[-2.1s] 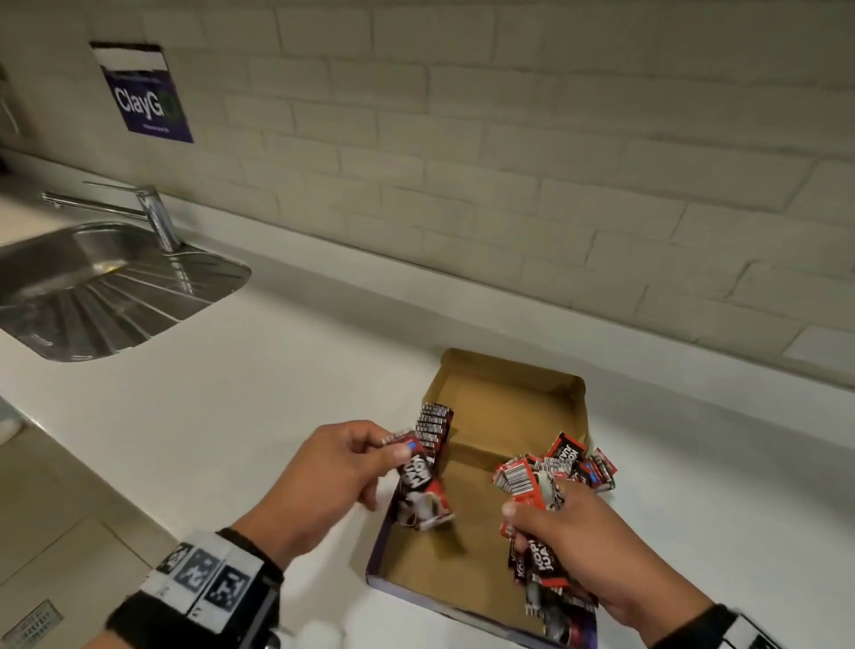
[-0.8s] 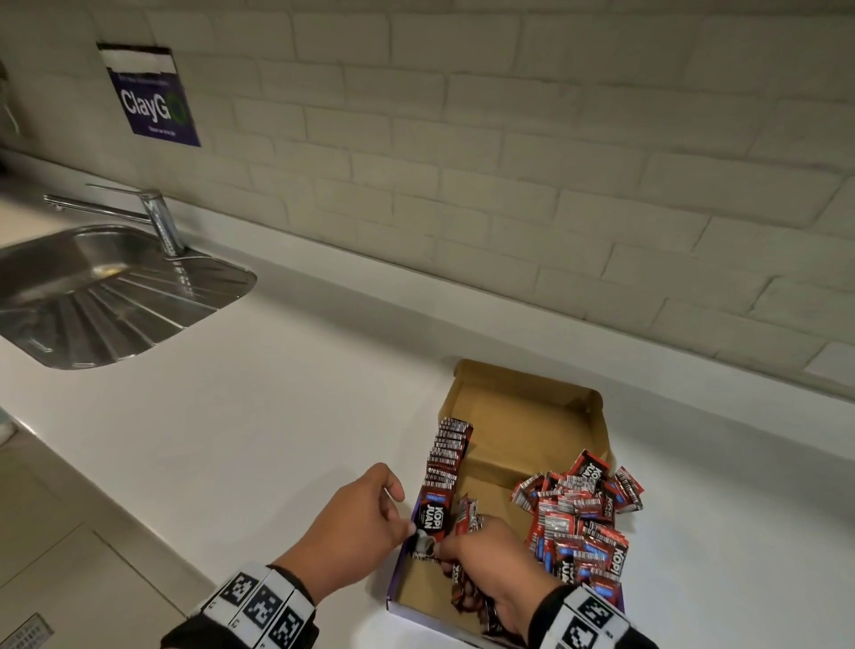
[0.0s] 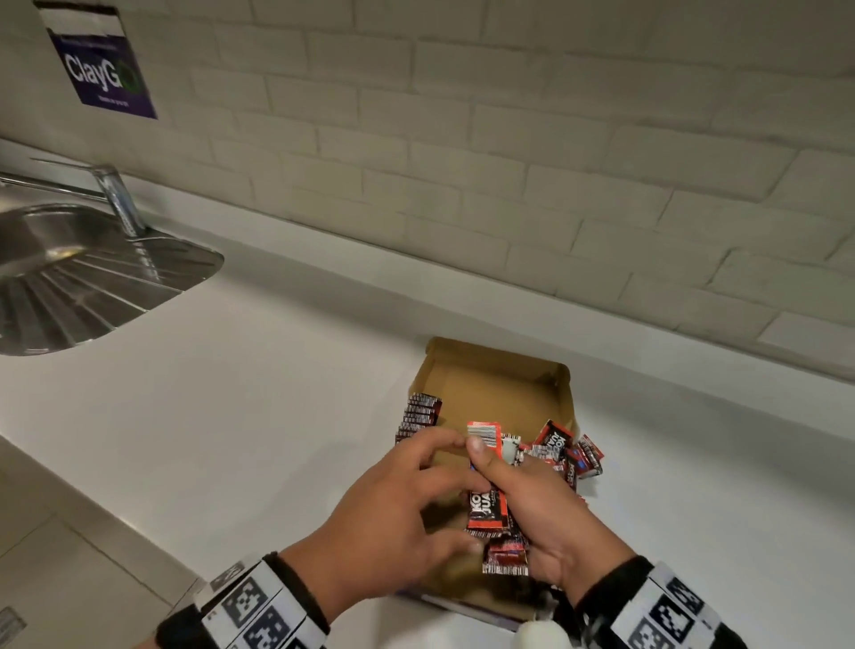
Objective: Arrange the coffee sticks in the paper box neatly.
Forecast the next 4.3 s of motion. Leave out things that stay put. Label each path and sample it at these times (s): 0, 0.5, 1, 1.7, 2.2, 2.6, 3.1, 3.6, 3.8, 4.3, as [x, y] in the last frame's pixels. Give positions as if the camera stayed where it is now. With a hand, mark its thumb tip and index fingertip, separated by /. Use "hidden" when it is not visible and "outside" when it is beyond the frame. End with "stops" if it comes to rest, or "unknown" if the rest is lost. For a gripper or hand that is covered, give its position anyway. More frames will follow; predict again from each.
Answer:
bunch of red and black coffee sticks: [494, 502] [494, 506] [492, 512] [492, 495] [477, 519] [441, 541] [433, 547] [453, 526] [491, 484] [506, 483]
Kopi Juan coffee stick: hidden hidden [480, 491] [431, 465] [384, 503] [394, 510] [389, 508] [395, 514] stops
Kopi Juan coffee stick: hidden hidden hidden hidden hidden hidden hidden hidden [483, 470] [455, 446]
left hand: [483, 555]/[491, 494] [472, 557]/[489, 504] [451, 499]/[454, 500] [387, 456]/[392, 447] [373, 442]/[374, 452] [397, 464]/[398, 468] [387, 467]/[385, 447] [379, 493]/[370, 457] [395, 446]/[388, 452] [432, 471]/[424, 442]
right hand: [467, 442]/[448, 456] [456, 432]/[450, 460] [475, 420]/[456, 462] [457, 449]/[455, 467] [447, 497]/[446, 492] [405, 528]/[409, 533] [402, 530]/[405, 532] [431, 520]/[427, 515] [472, 476]/[460, 452] [468, 446]/[468, 438]

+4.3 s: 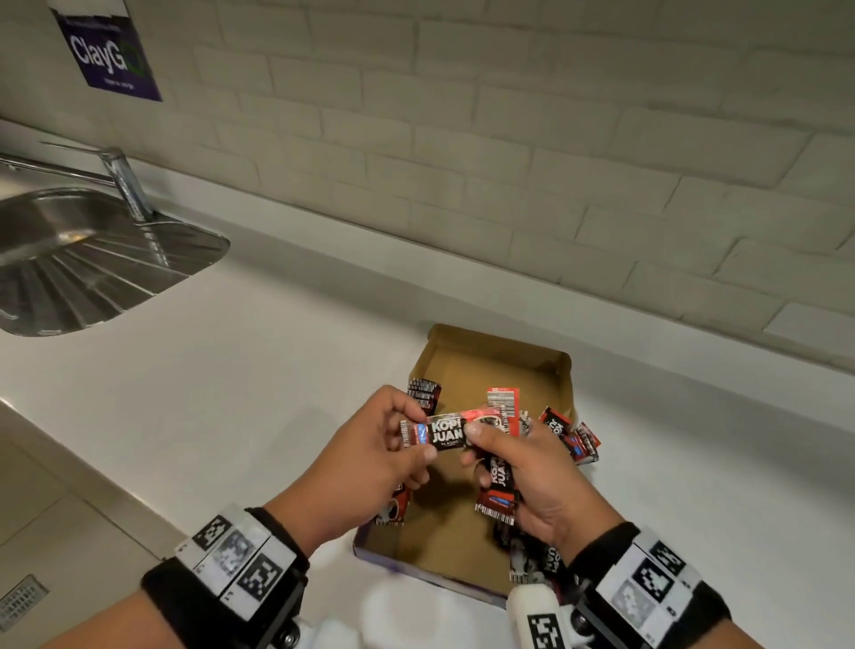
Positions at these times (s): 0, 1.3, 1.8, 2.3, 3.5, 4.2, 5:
bunch of red and black coffee sticks: [500, 466] [436, 524] [438, 520] [437, 509] stops
Kopi Juan coffee stick: [450, 430] [390, 492] [391, 497] [391, 496] [390, 493] stops
left hand: [428, 453]/[420, 425] [382, 470]/[372, 448] [386, 503]/[379, 457] [386, 536]/[390, 476] [385, 509]/[404, 465] [385, 501]/[400, 454] [387, 508]/[404, 471]
right hand: [464, 429]/[463, 422] [387, 520]/[402, 503] [394, 519]/[419, 491] [413, 500]/[421, 477] [413, 507]/[421, 479] [402, 511]/[406, 486] [407, 506]/[420, 484]

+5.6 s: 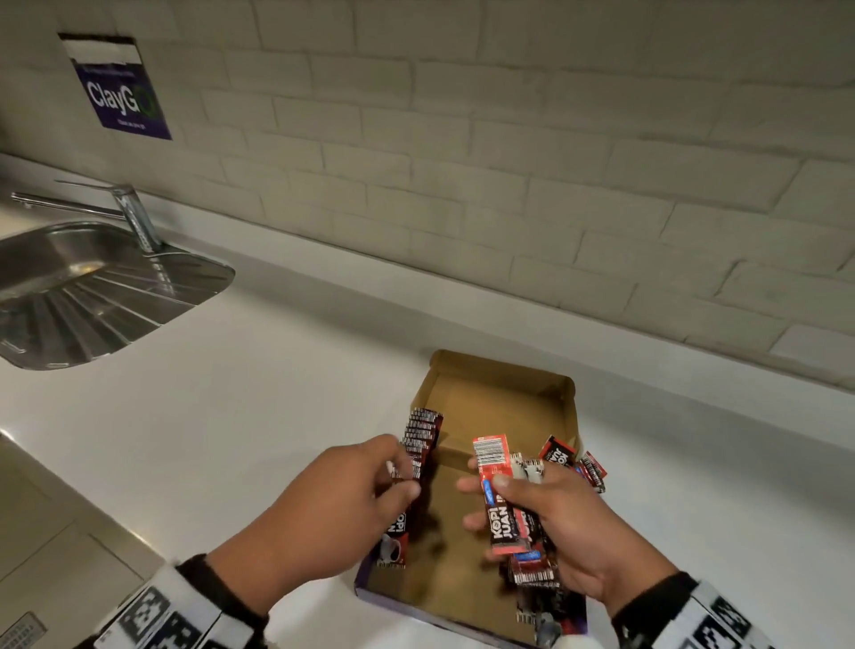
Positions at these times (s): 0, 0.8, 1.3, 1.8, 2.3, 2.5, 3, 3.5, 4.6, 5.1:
bunch of red and black coffee sticks: [514, 508] [560, 513] [524, 525] [496, 515] [438, 530] [428, 532] [418, 538] [417, 541] [407, 546] [415, 537]
Kopi Juan coffee stick: [498, 498] [523, 502] [473, 519] [425, 498] [395, 532] [396, 534] [390, 537] [387, 546] [391, 519] [392, 516]
left hand: [419, 480]/[413, 477] [477, 536]/[515, 557] [460, 484]/[454, 500] [399, 463]/[396, 472] [394, 499]/[384, 504] [393, 495]/[387, 494] [384, 506]/[371, 486] [375, 516]/[365, 488] [389, 523]/[400, 470] [393, 521]/[407, 470]
right hand: [488, 480]/[469, 470] [523, 497]/[528, 525] [464, 540]/[474, 524] [449, 535]/[455, 526] [400, 563]/[422, 556] [386, 564]/[417, 559] [380, 564]/[401, 540] [378, 571]/[397, 542] [393, 540]/[407, 514] [396, 543]/[421, 496]

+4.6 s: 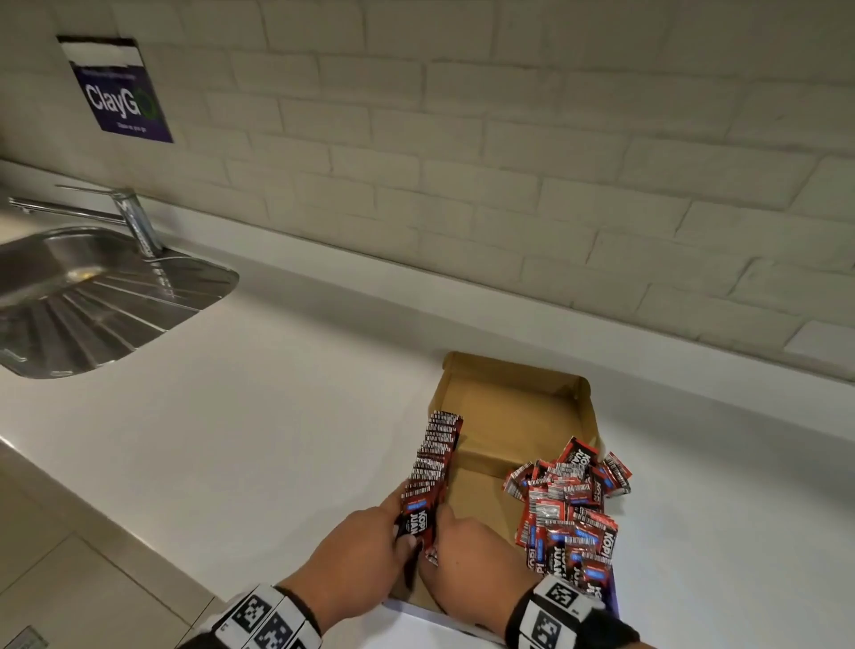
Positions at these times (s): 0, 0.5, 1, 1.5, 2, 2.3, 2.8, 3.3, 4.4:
bunch of red and black coffee sticks: [432, 553] [440, 544] [429, 548] [433, 546] [431, 547] [427, 550] [428, 552] [458, 548] [566, 491]
left hand: [413, 529]/[423, 475] [418, 528]/[429, 475] [416, 531]/[429, 492] [409, 555]/[422, 508] [397, 534]/[414, 481] [409, 515]/[428, 496] [400, 530]/[418, 508] [368, 542]/[379, 490] [477, 571]/[473, 553]
right hand: [418, 547]/[430, 520] [421, 549]/[444, 501] [420, 549]/[447, 469] [414, 550]/[456, 461] [423, 552]/[456, 460] [417, 550]/[455, 466] [417, 552]/[457, 466] [446, 568]/[464, 473] [521, 495]/[525, 508]

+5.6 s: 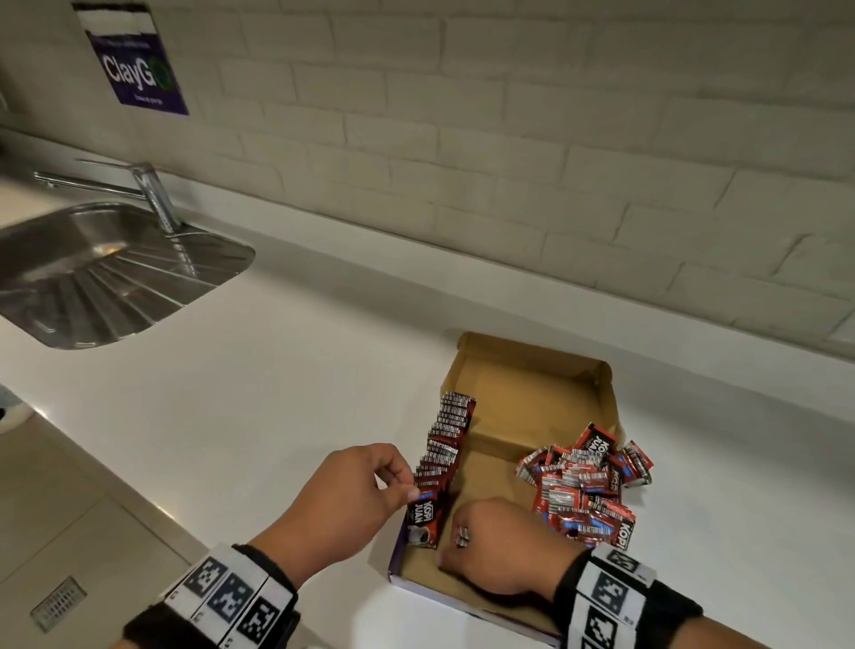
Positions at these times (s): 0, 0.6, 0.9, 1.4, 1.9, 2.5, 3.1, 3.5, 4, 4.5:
bunch of red and black coffee sticks: [462, 537] [447, 529] [445, 528] [474, 516] [556, 513] [568, 468] [504, 510] [475, 512] hidden hidden
Kopi Juan coffee stick: hidden hidden hidden hidden [542, 517] [509, 503] [461, 558] [420, 513] [421, 522] [422, 520]
left hand: [419, 487]/[409, 490] [422, 490]/[406, 486] [418, 489]/[399, 483] [408, 491]/[364, 485] [499, 486]/[498, 465] [475, 558]/[471, 541] [445, 531]/[442, 534] [408, 488]/[406, 495] [413, 509]/[405, 499] [414, 502]/[403, 495]
right hand: [433, 556]/[461, 546] [419, 538]/[443, 524] [416, 533]/[441, 522] [482, 535]/[479, 533] [505, 489]/[491, 479] [522, 475]/[531, 489] [454, 523]/[465, 522] [446, 538]/[471, 532] [418, 552]/[451, 558] [418, 549]/[447, 557]

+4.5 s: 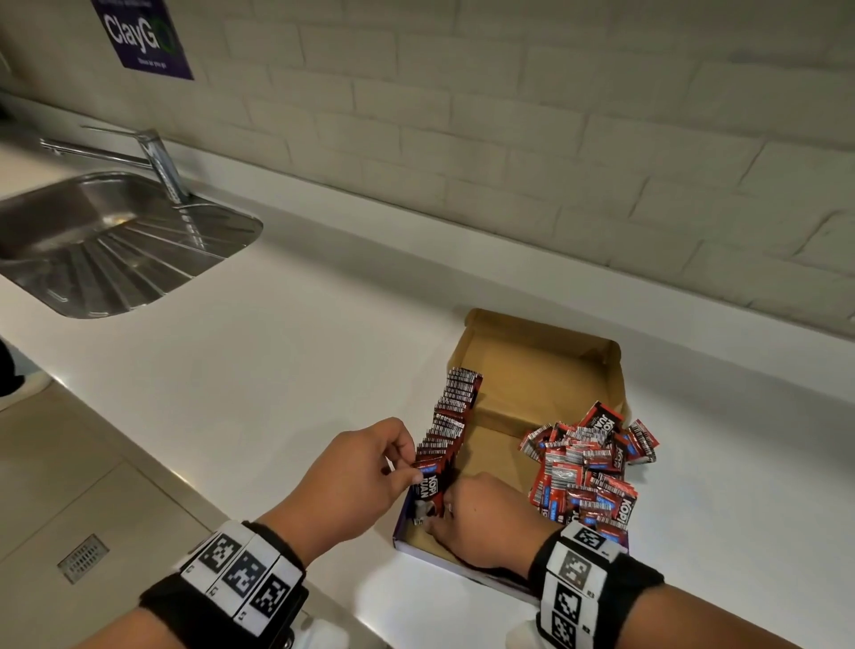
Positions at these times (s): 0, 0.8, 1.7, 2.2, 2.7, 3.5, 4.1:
Kopi Juan coffee stick: hidden [556, 449] [512, 431] [470, 452] [426, 503] [424, 498] [431, 501]
left hand: [419, 472]/[408, 465] [517, 444]/[485, 471] [495, 418]/[505, 412] [448, 411]/[454, 420] [420, 485]/[413, 487] [417, 488]/[403, 462] [450, 475]/[434, 460]
right hand: [422, 517]/[451, 525] [558, 369]/[501, 372] [510, 453]/[513, 437] [480, 486]/[490, 469] [422, 539]/[473, 543] [417, 536]/[468, 535] [483, 523]/[510, 537]

